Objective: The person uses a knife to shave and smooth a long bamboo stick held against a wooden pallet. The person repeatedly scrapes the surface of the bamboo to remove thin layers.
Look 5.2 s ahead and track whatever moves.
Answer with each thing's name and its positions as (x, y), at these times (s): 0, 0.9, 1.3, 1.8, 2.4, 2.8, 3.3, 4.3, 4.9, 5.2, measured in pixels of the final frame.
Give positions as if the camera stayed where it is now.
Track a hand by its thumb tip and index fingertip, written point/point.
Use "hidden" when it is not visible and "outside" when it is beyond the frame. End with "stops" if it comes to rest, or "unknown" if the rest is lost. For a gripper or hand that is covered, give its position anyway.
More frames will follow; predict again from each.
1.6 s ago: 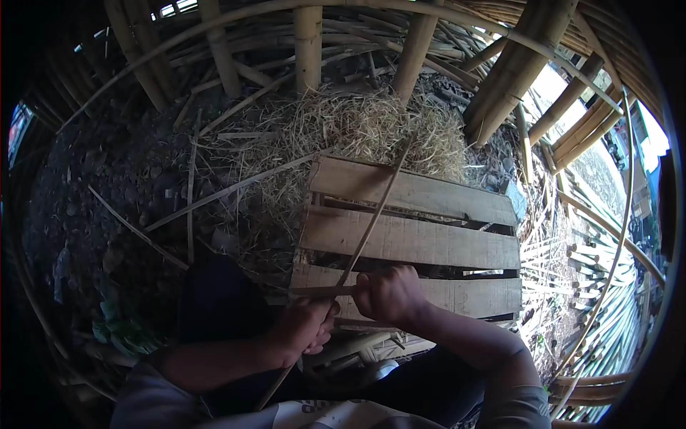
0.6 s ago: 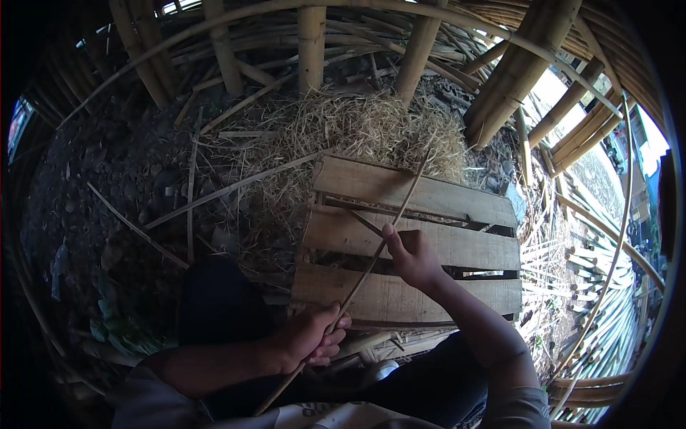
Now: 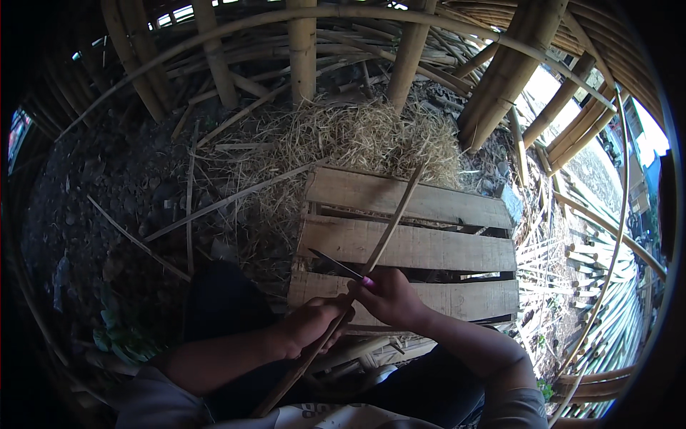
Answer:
long thin bamboo stick: (366, 273) (351, 279) (351, 281) (347, 282) (346, 280) (341, 280) (339, 278) (333, 275) (341, 275) (340, 274)
knife: (352, 273) (351, 266) (335, 301) (332, 301) (333, 296) (353, 246) (352, 263) (310, 304) (368, 227) (356, 244)
left hand: (346, 297)/(349, 320) (321, 317)/(323, 344) (316, 323)/(316, 350) (313, 324)/(313, 351) (312, 326)/(311, 354) (306, 322)/(306, 352) (305, 316)/(306, 345) (308, 308)/(312, 333) (316, 304)/(319, 328) (316, 305)/(320, 329)
right hand: (353, 286)/(361, 294) (360, 265)/(377, 267) (349, 306)/(363, 300) (344, 308)/(368, 304) (351, 288)/(376, 288) (360, 267)/(381, 272) (358, 269)/(373, 275) (338, 292)/(355, 309) (378, 232)/(386, 251) (384, 245)/(382, 253)

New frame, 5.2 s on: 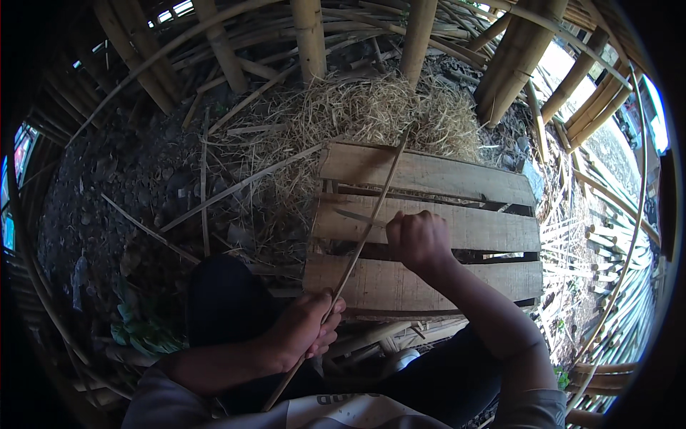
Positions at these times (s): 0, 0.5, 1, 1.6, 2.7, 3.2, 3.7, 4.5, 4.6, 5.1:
knife: (373, 222) (338, 283) (341, 270) (351, 259) (368, 254) (374, 226) (393, 200) (381, 196) (374, 231) (408, 162)
left hand: (332, 289)/(336, 315) (332, 291)/(338, 317) (333, 282)/(341, 303) (329, 293)/(342, 317) (335, 292)/(344, 320) (341, 293)/(350, 322) (344, 292)/(353, 319) (339, 295)/(350, 322) (339, 295)/(349, 323) (345, 292)/(355, 320)
right hand: (403, 222)/(401, 231) (354, 277)/(377, 293) (364, 255)/(371, 263) (381, 249)/(389, 259) (388, 243)/(402, 249) (398, 225)/(408, 230) (408, 194)/(418, 202) (399, 191)/(410, 198) (390, 210)/(403, 213) (421, 165)/(429, 173)

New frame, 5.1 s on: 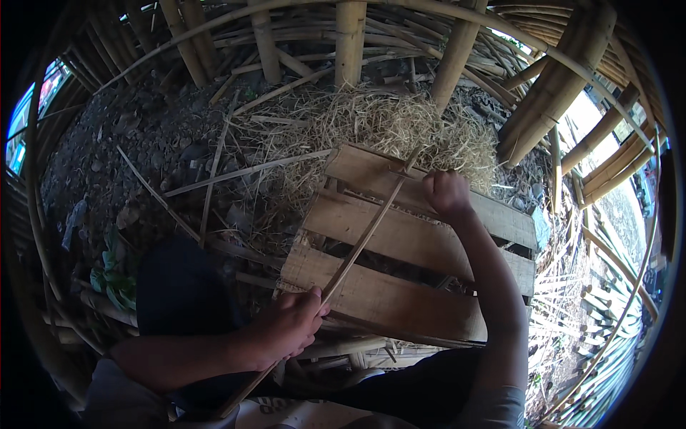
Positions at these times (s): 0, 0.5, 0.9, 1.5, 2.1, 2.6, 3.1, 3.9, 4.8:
knife: (413, 179) (383, 197) (390, 201) (352, 252) (365, 238) (337, 275) (383, 209) (361, 236) (418, 182)
right hand: (425, 184)/(431, 194) (401, 191)/(413, 201) (407, 197)/(420, 211) (366, 260)/(378, 262) (380, 243)/(396, 241) (356, 268)/(380, 272) (391, 217)/(409, 225) (374, 236)/(400, 241) (426, 187)/(440, 193)

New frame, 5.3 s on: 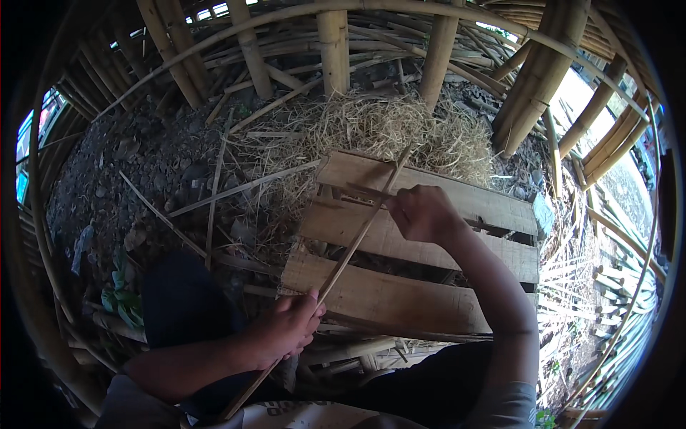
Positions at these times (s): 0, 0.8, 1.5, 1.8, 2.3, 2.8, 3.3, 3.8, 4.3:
knife: (382, 195) (350, 254) (376, 217) (388, 207) (368, 227) (385, 201) (384, 196) (409, 178) (430, 170)
right hand: (391, 204)/(407, 211) (369, 251)/(391, 254) (381, 238)/(399, 242) (388, 224)/(404, 227) (387, 225)/(405, 229) (398, 209)/(415, 212) (396, 205)/(411, 209) (406, 188)/(423, 193) (439, 172)/(453, 182)

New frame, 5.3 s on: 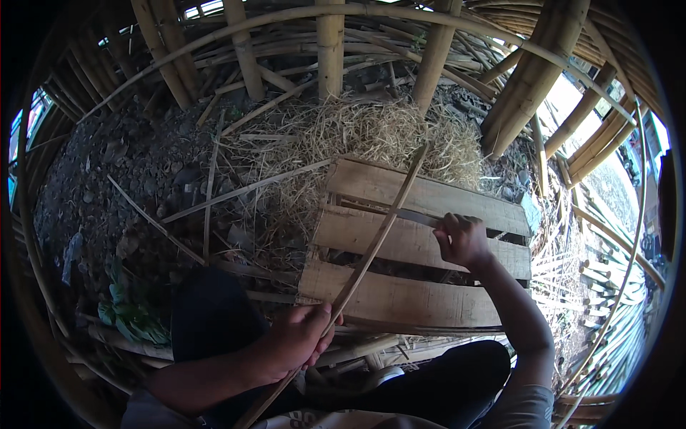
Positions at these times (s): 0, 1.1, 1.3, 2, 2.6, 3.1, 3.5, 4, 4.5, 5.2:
long thin bamboo stick: (360, 270) (364, 237) (353, 247) (351, 266) (348, 262) (349, 263) (348, 265) (350, 266) (349, 263) (355, 258)
knife: (427, 220) (444, 195) (448, 187) (342, 273) (353, 250) (338, 269) (362, 241) (371, 230) (360, 249) (378, 228)
left hand: (327, 305)/(336, 325) (332, 267)/(340, 291) (328, 271)/(332, 293) (333, 283)/(336, 306) (324, 284)/(330, 306) (326, 287)/(324, 313) (327, 286)/(331, 311) stops
right hand: (433, 236)/(441, 235) (484, 131)/(482, 153) (449, 190)/(451, 202) (354, 279)/(368, 281) (356, 264)/(372, 268) (350, 273)/(360, 273) (370, 249)/(383, 252) (375, 242)/(393, 249) (382, 246)/(403, 256) (392, 228)/(406, 229)

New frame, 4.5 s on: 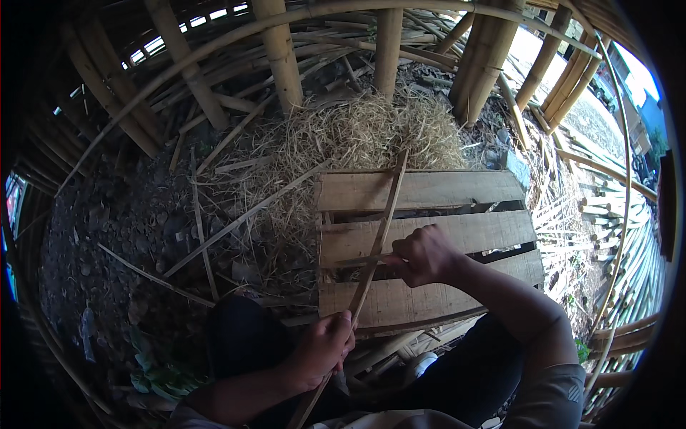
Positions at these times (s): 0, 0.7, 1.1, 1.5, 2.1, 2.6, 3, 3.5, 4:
knife: (371, 260) (383, 232) (386, 214) (396, 210) (381, 240) (370, 268) (369, 274) (366, 270) (357, 289)
right hand: (392, 251)/(415, 255) (396, 230)/(410, 226) (396, 213)/(411, 210) (399, 212)/(416, 214) (389, 255)/(402, 250) (383, 268)/(403, 267) (381, 264)/(404, 262) (377, 270)/(393, 268) (375, 280)/(395, 280)

